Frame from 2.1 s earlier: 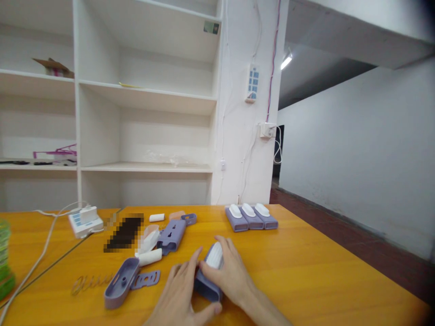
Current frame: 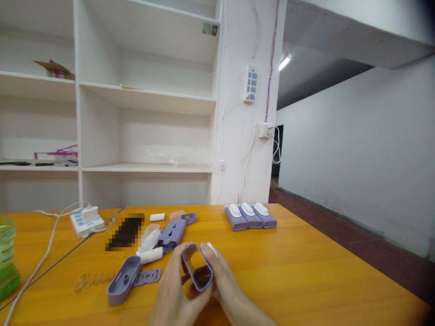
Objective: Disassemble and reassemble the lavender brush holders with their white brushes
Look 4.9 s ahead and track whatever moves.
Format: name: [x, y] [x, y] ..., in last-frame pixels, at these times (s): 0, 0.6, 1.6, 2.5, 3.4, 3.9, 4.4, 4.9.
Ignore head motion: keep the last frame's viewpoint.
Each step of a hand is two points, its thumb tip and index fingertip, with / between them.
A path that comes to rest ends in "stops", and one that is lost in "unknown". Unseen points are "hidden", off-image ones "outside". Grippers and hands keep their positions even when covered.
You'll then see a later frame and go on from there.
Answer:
lavender holder body: [197, 268] [197, 263] [177, 267] [184, 298] [185, 294] [192, 291] [195, 265] [183, 254]
white brush: [211, 249] [211, 246] [193, 267] [200, 290] [203, 285] [174, 274] [149, 266] [149, 266]
left hand: [206, 274]/[194, 247] [208, 270]/[194, 242] [184, 237]/[183, 232] unknown
right hand: [205, 245]/[198, 255] [207, 241]/[197, 250] [190, 273]/[186, 266] [184, 297]/[181, 274] [188, 310]/[187, 274] [193, 274]/[192, 249] [233, 238]/[226, 234] [225, 234]/[227, 231]

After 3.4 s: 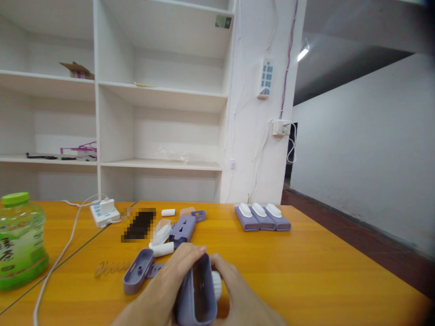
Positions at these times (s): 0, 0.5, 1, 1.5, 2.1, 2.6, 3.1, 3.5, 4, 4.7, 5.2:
lavender holder body: [197, 292] [206, 291] [209, 263] [198, 249] stops
white brush: [217, 285] [189, 273] [163, 261] stops
lavender holder with white brush: [246, 216] [246, 216] [246, 216] [244, 214] [247, 287] [239, 292] [244, 291] [253, 276] [254, 278] [245, 284] [241, 284]
clear plastic cap: hidden hidden hidden hidden [232, 307] [223, 307] [226, 307] [190, 223] [173, 230] [144, 243] [144, 243]
white roller: hidden hidden hidden hidden [230, 307] [224, 309] [229, 306] [238, 280] [237, 280] [223, 290] [226, 291]
left hand: [198, 314]/[200, 248] [204, 302]/[212, 256] [212, 279]/[221, 253] [228, 296]/[233, 290] [227, 315]/[231, 272] [227, 318]/[227, 276] outside/[228, 279] [196, 231]/[193, 213] [181, 233]/[178, 215] [218, 309]/[225, 271] [214, 313]/[229, 279]
right hand: [202, 309]/[200, 273] [205, 272]/[204, 247] [245, 238]/[238, 234] [237, 234]/[238, 230] [257, 312]/[248, 256] [236, 293]/[239, 277] [241, 278]/[246, 271] [250, 260]/[253, 250] [258, 250]/[259, 259] [250, 258]/[250, 267] [238, 296]/[240, 254]

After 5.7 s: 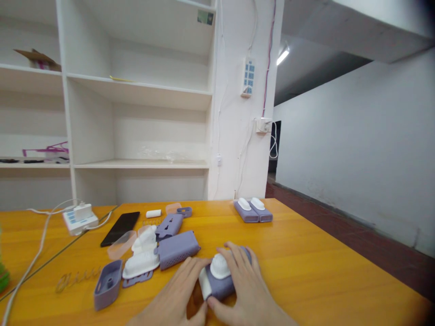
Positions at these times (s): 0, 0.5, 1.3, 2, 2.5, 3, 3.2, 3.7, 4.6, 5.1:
lavender holder with white brush: [222, 273] [219, 265] [224, 263] [221, 263] [215, 275] [212, 274] [211, 274] [212, 277] [210, 276] [209, 272]
white roller: [205, 284] [206, 283] [200, 288] [178, 278] [161, 270] stops
lavender end cap: hidden hidden hidden [243, 254] [233, 266] [238, 266] [237, 265] [241, 272] [240, 269] [238, 267]
left hand: [198, 307]/[213, 267] [203, 298]/[206, 265] [198, 305]/[214, 265] [169, 261]/[190, 250] [202, 301]/[200, 247] [198, 296]/[203, 251] [200, 294]/[203, 252] [201, 302]/[204, 255] [204, 303]/[204, 257] [203, 299]/[203, 254]
right hand: [215, 302]/[216, 253] [222, 298]/[225, 243] [223, 267]/[228, 236] [235, 243]/[236, 243] [227, 254]/[228, 264] [234, 262]/[222, 256] [234, 262]/[221, 258] [237, 267]/[222, 255] [232, 260]/[224, 259] [233, 255]/[227, 259]

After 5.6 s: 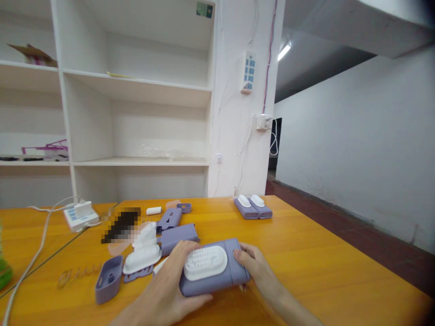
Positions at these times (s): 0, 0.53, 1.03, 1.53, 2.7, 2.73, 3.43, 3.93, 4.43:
lavender holder with white brush: [208, 267] [205, 266] [192, 258] [199, 272] [219, 280] [219, 281] [224, 270] [223, 275] [223, 274]
lavender end cap: [239, 261] [239, 259] [256, 246] [252, 255] [244, 249] stops
lavender slotted plate: hidden hidden hidden hidden [193, 291] [194, 291] [198, 278] [197, 284] [193, 281]
left hand: [201, 293]/[202, 250] [198, 291]/[200, 250] [190, 280]/[188, 243] [192, 294]/[197, 254] [193, 319]/[198, 256] [194, 318]/[198, 257] [199, 283]/[199, 260] [195, 299]/[197, 266] [188, 298]/[194, 269]
right hand: [233, 248]/[228, 258] [237, 245]/[234, 258] [253, 235]/[254, 249] [249, 245]/[254, 254] [225, 315]/[219, 246] [226, 314]/[220, 247] [228, 299]/[226, 248] [228, 305]/[224, 251] [228, 304]/[225, 248]

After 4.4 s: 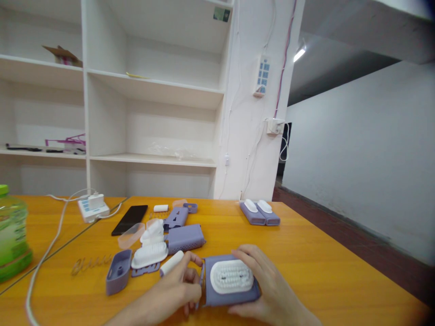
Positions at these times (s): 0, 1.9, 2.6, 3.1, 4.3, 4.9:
lavender holder with white brush: [231, 279] hidden [206, 252] stops
lavender slotted plate: [201, 283] [217, 296] [214, 290] [214, 298] [196, 322] [208, 304]
metal coil spring: hidden [251, 316] [233, 292] [232, 298] [224, 319] [232, 269]
left hand: [196, 300]/[202, 271] [221, 290]/[222, 282] [219, 279]/[219, 279] [219, 277]/[218, 291] [210, 308]/outside [212, 295]/[218, 282]

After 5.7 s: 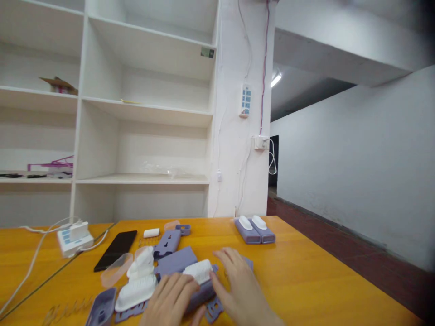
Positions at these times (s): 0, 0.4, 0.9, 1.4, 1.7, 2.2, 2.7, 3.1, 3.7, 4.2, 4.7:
lavender holder with white brush: [194, 279] [193, 278] [195, 278] [193, 274] [193, 279] [195, 276] [194, 261] [193, 261] [194, 263] [195, 259] [195, 258]
right hand: [215, 274]/[212, 260] [182, 280]/[204, 251] [187, 285]/[206, 244] [184, 280]/[214, 235] [186, 282]/[202, 246] [192, 275]/[204, 245] [189, 280]/[203, 242] [191, 277]/[202, 248] [189, 277]/[201, 249] [192, 278]/[201, 244] [195, 269]/[205, 239]

